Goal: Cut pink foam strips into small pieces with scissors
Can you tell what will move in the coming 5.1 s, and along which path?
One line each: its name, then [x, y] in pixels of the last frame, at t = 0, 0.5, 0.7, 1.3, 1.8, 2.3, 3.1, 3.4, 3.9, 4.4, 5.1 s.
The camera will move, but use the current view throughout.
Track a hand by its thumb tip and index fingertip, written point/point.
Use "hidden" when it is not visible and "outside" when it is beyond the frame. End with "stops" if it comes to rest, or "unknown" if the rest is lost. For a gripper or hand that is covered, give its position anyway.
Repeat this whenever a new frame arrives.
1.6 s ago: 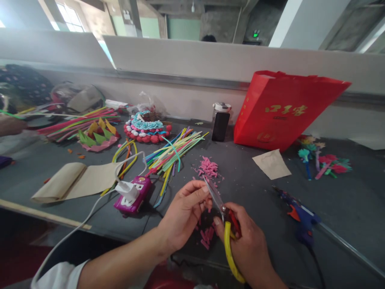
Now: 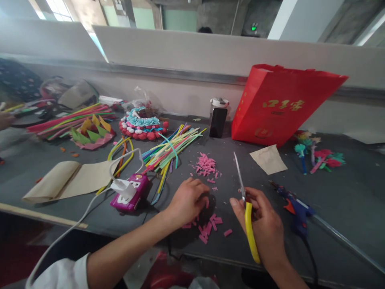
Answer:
scissors with yellow and red handles: [246, 204] [237, 206] [230, 211] [224, 214] [224, 215] [224, 215] [224, 216] [230, 214] [240, 210] [242, 207] [242, 213]
short pink foam strip: hidden [210, 199] [207, 181] [202, 179] [202, 179] [201, 177] [201, 178] [203, 180] [219, 202] [223, 211] [222, 211]
left hand: [208, 200]/[214, 196] [209, 198]/[211, 202] [209, 183]/[207, 186] [206, 184]/[204, 184] [205, 183]/[202, 186] [204, 183]/[202, 186] [205, 182]/[202, 185] [205, 181]/[202, 183] [216, 206]/[222, 209] [221, 221]/[230, 226] [222, 214]/[217, 217]
right hand: [233, 201]/[241, 194] [225, 206]/[231, 198] [220, 210]/[227, 200] [217, 214]/[222, 204] [217, 214]/[220, 204] [217, 215]/[219, 207] [215, 216]/[218, 209] [217, 213]/[222, 206] [223, 212]/[228, 201] [227, 207]/[230, 198] [226, 210]/[229, 201]

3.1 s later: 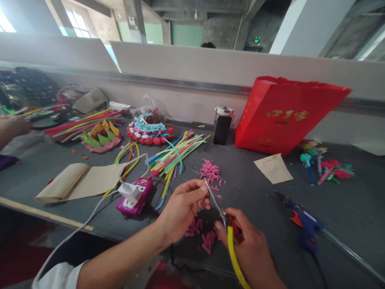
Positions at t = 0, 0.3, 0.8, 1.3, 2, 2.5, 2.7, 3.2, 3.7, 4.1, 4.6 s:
scissors with yellow and red handles: [229, 225] [234, 222] [246, 219] [247, 216] [248, 222] [230, 222] [229, 223] [228, 224] [230, 224] [231, 223] [234, 223]
short pink foam strip: [207, 184] [209, 186] [225, 209] [227, 219] [227, 219] [210, 189] [209, 189] [208, 186] [208, 185] [206, 184] hidden
left hand: [210, 189]/[208, 191] [210, 187]/[208, 190] [221, 213]/[227, 217] [226, 229]/[235, 235] [227, 222]/[222, 225] [213, 192]/[209, 195] [211, 191]/[208, 195] [210, 190]/[207, 193] [209, 188]/[207, 193] [209, 189]/[206, 191] [207, 192]/[208, 193]
right hand: [220, 223]/[222, 217] [222, 221]/[226, 214] [228, 220]/[233, 209] [232, 215]/[234, 206] [231, 218]/[234, 209] [221, 224]/[227, 212] [221, 224]/[226, 213] [219, 224]/[225, 215] [221, 222]/[227, 216] [221, 222]/[228, 213] [223, 220]/[229, 213]

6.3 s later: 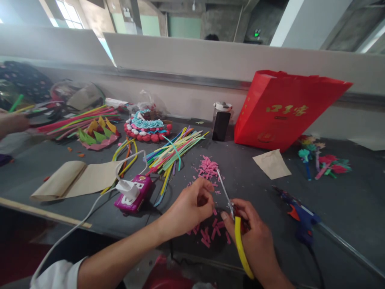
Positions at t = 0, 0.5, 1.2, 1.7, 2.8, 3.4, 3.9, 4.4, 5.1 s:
scissors with yellow and red handles: [235, 216] [233, 219] [240, 221] [240, 221] [228, 219] [227, 221] [227, 220] [227, 221] [234, 222]
short pink foam strip: [215, 211] [225, 217] [225, 220] [223, 209] [206, 182] [206, 182] [205, 183] [206, 183] [218, 203]
left hand: [214, 204]/[214, 197] [224, 210]/[221, 205] [222, 222]/[227, 223] [223, 214]/[220, 216] [208, 186]/[206, 189] [207, 187]/[205, 190] [207, 187]/[205, 190] [206, 187]/[205, 190] [218, 206]/[216, 209]
right hand: [225, 214]/[229, 206] [223, 219]/[226, 209] [228, 219]/[229, 210] [228, 216]/[230, 208] [223, 220]/[224, 212] [223, 221]/[222, 213] [222, 219]/[223, 211] [220, 220]/[222, 215] [223, 219]/[227, 211]

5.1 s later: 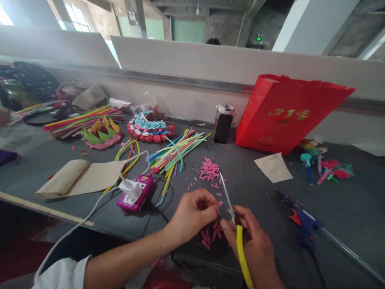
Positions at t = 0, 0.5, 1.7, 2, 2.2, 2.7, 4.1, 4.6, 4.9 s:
scissors with yellow and red handles: [236, 224] [241, 222] [239, 225] [240, 223] [234, 223] [230, 224] stops
short pink foam strip: [220, 205] [225, 224] [222, 227] [221, 206] [216, 195] [210, 187] [207, 185] stops
left hand: [220, 208]/[217, 211] [221, 225]/[221, 231] [223, 233]/[222, 231] [222, 210]/[219, 211] [216, 199]/[213, 199] [211, 192]/[207, 193] [208, 190]/[207, 193] stops
right hand: [224, 221]/[229, 213] [227, 217]/[232, 211] [226, 221]/[228, 213] [225, 220]/[229, 212] [222, 222]/[228, 213] [218, 227]/[225, 213] stops

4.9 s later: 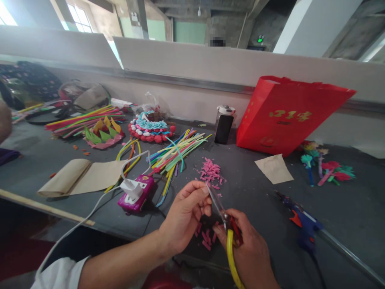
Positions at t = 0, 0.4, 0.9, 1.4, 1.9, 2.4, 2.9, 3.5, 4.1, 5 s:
scissors with yellow and red handles: [229, 226] [229, 227] [228, 222] [229, 219] [228, 222] [229, 223] [232, 224] [241, 216] [251, 212] [242, 216]
left hand: [208, 189]/[207, 192] [209, 190]/[207, 192] [208, 188]/[203, 191] [206, 188]/[202, 192] [207, 189]/[203, 193] [208, 189]/[204, 194] [212, 196]/[208, 200] [215, 197]/[213, 198] [224, 232]/[226, 227] [224, 216]/[220, 222]
right hand: [219, 226]/[225, 216] [218, 227]/[222, 219] [221, 224]/[227, 214] [224, 221]/[229, 211] [228, 224]/[228, 213] [220, 222]/[227, 214] [222, 223]/[227, 216] [227, 213]/[228, 215] [237, 208]/[237, 207] [227, 214]/[229, 213]

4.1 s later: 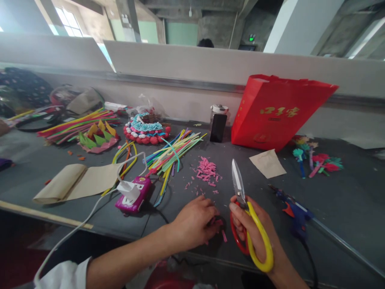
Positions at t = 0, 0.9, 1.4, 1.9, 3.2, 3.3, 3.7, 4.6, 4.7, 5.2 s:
scissors with yellow and red handles: [244, 206] [236, 210] [238, 215] [239, 215] [238, 219] [233, 220] [227, 222] stops
short pink foam strip: hidden [220, 212] [221, 212] [221, 212] [209, 192] [206, 189] [204, 187] stops
left hand: [220, 227]/[222, 222] [219, 211]/[216, 217] [223, 210]/[217, 214] [224, 211]/[218, 215] [212, 197]/[210, 198] [209, 191]/[206, 194] stops
right hand: [231, 203]/[232, 203] [222, 209]/[224, 208] [225, 212]/[223, 215] [225, 213]/[225, 216] [224, 217]/[226, 209] [220, 220]/[223, 209] [218, 222]/[219, 215] stops

